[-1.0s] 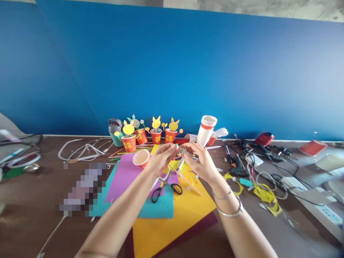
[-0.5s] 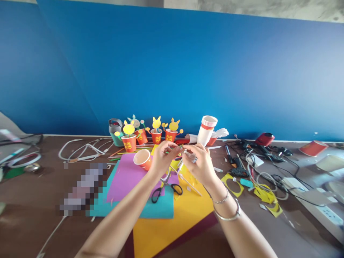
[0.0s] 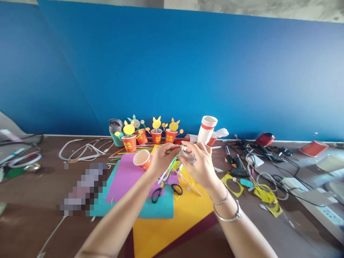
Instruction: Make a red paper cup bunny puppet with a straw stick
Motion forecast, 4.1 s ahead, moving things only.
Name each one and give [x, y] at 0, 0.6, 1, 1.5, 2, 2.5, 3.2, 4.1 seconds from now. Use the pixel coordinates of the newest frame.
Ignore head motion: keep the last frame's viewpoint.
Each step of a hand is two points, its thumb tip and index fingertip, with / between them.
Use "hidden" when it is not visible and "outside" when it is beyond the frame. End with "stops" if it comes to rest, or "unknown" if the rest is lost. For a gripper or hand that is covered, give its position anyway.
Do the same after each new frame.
bunch of green and white straws: [169, 169] [171, 170] [168, 169] [166, 167] [170, 169] [168, 174] [160, 174] [131, 164]
clear tape roll: [188, 154] [189, 153] [188, 153] [189, 155] [190, 156] [187, 156] [185, 151] [154, 174]
left hand: [181, 148]/[182, 148] [179, 145]/[180, 150] [181, 147]/[177, 151] [178, 147]/[175, 151] [184, 150]/[180, 149] [184, 148]/[181, 151] [180, 148]/[176, 151] [166, 156]/[165, 156]

